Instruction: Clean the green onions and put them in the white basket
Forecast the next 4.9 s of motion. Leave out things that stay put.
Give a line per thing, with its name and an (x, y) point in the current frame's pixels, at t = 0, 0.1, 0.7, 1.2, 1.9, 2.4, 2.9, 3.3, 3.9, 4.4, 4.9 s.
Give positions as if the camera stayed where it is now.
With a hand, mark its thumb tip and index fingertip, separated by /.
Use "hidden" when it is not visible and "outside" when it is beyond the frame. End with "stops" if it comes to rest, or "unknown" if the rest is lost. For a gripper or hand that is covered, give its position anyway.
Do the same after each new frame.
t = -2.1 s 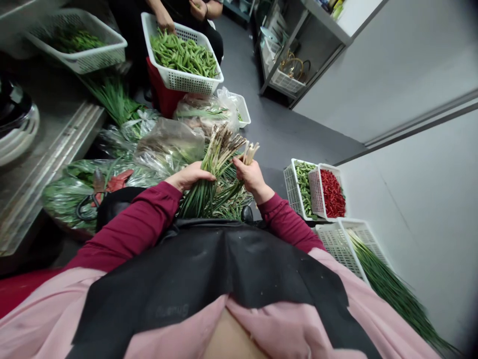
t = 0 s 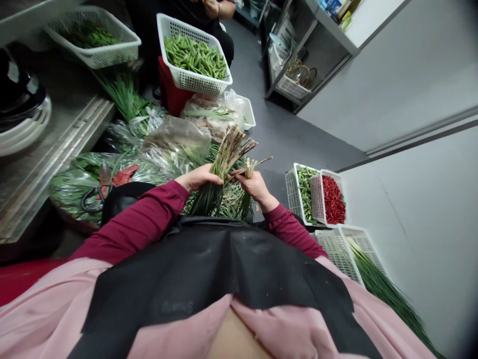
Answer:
bunch of unpeeled green onions: (217, 175) (218, 176) (207, 171) (208, 170) (216, 174) (217, 174) (215, 173) (213, 170) (205, 168) (208, 169) (212, 168)
bunch of peeled green onions: (247, 189) (247, 190) (284, 176) (256, 188) (239, 188) (241, 188) (242, 189) (241, 184) (247, 184) (252, 184) (259, 184)
left hand: (223, 184)/(230, 177) (223, 185)/(229, 179) (214, 179)/(216, 174) (213, 177)/(216, 173) (222, 179)/(231, 171) (222, 181)/(233, 173) (225, 176)/(230, 171) (225, 171)/(225, 165) (217, 172)/(215, 167) (222, 173)/(220, 164) (222, 175)/(220, 166)
right hand: (235, 174)/(233, 175) (235, 176)/(237, 180) (297, 151)/(297, 154) (244, 169)/(242, 167) (226, 170)/(229, 174) (226, 173)/(231, 176) (233, 171)/(235, 175) (232, 168)/(233, 171) unknown

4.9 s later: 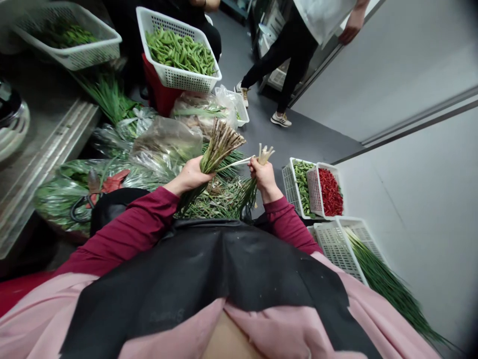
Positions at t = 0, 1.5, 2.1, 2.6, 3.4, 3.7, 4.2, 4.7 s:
bunch of peeled green onions: (254, 182) (301, 174) (264, 182) (237, 189) (249, 193) (237, 180) (230, 192) (234, 187)
left hand: (215, 175)/(213, 166) (215, 172)/(216, 169) (222, 174)/(223, 167) (219, 172)/(218, 164) (209, 172)/(206, 168) (215, 174)/(216, 171) (216, 173)/(217, 170) (222, 179)/(223, 171)
right hand: (249, 155)/(250, 163) (267, 153)/(267, 155) unknown

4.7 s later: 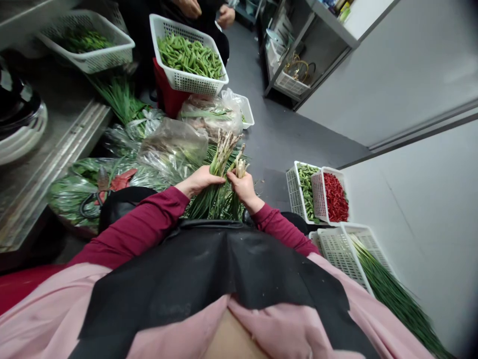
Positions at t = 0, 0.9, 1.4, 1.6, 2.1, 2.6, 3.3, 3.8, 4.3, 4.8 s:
bunch of peeled green onions: (238, 189) (289, 176) (239, 186) (252, 183) (237, 192) (239, 191) (268, 181) (258, 185) (247, 188) (240, 187)
left hand: (226, 181)/(228, 173) (218, 187)/(218, 182) (224, 187)/(228, 180) (221, 179)/(222, 176) (223, 176)/(223, 171) (228, 179)/(226, 173) (219, 181)/(217, 175) (214, 187)/(215, 182) (219, 184)/(218, 179) (218, 175)/(226, 169)
right hand: (228, 171)/(232, 175) (289, 155)/(288, 157) (241, 168)/(238, 170) (262, 156)/(260, 163) (226, 176)/(229, 178) (232, 173)/(237, 179) (279, 155)/(282, 159) unknown

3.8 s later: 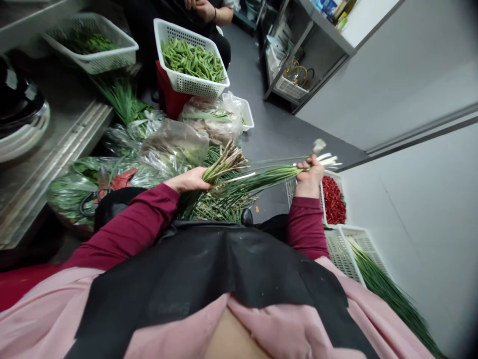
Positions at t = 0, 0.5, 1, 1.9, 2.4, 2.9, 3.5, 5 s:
bunch of peeled green onions: (257, 186) (246, 189) (239, 188) (236, 190) (239, 193) (273, 178) (242, 185) (257, 182)
left hand: (213, 188)/(215, 183) (218, 185)/(218, 180) (218, 176)/(225, 170) (223, 180)/(228, 173) (225, 182)/(227, 174) (219, 184)/(221, 177) (223, 184)/(226, 177) (222, 182)/(218, 178)

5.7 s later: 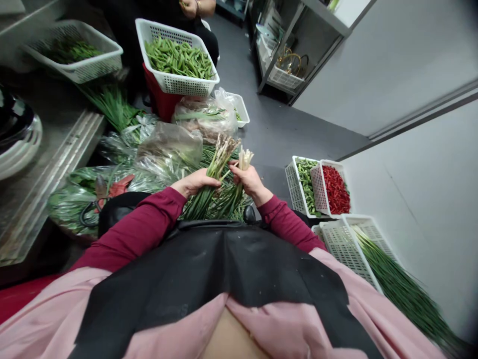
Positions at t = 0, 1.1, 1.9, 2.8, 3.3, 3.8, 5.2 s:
bunch of unpeeled green onions: (210, 177) (216, 177) (202, 174) (196, 175) (196, 173) (205, 175) (214, 178)
bunch of peeled green onions: (239, 183) (234, 188) (271, 176) (260, 185) (250, 194) (253, 178) (237, 189)
left hand: (221, 184)/(222, 179) (227, 183)/(226, 175) (213, 181)/(209, 177) (207, 185)/(204, 180) (209, 176)/(205, 174) (217, 180)/(220, 177) (226, 182)/(228, 174)
right hand: (230, 166)/(231, 164) (227, 167)/(230, 173) (279, 150)/(282, 154) (252, 166)/(254, 170) (234, 184)/(238, 185) (267, 152)/(268, 157) (228, 177)/(229, 176)

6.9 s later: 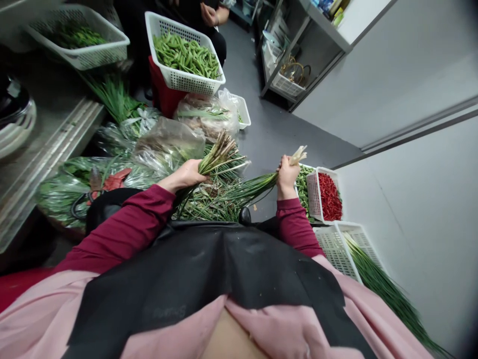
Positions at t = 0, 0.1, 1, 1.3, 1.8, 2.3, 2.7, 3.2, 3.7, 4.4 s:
bunch of unpeeled green onions: (202, 172) (202, 171) (201, 172) (211, 180) (215, 181) (214, 180) (214, 180) (206, 176) (213, 177) (217, 175)
bunch of peeled green onions: (271, 179) (273, 179) (248, 192) (244, 189) (238, 188) (240, 189) (238, 192) (267, 183) (235, 192) (239, 191)
left hand: (209, 179)/(208, 174) (209, 179)/(207, 175) (213, 179)/(211, 174) (222, 189)/(222, 183) (224, 188)/(233, 179) (227, 183)/(225, 179) (225, 184)/(224, 179) (215, 187)/(216, 182) (225, 184)/(224, 176) (229, 184)/(227, 174)
right hand: (282, 154)/(282, 158) (276, 157)/(275, 162) (240, 174)/(240, 169) (240, 170)/(238, 169) (227, 174)/(232, 173) (236, 169)/(240, 172) (226, 181)/(231, 184) (285, 159)/(288, 162) (224, 176)/(229, 178) (226, 179)/(230, 181)

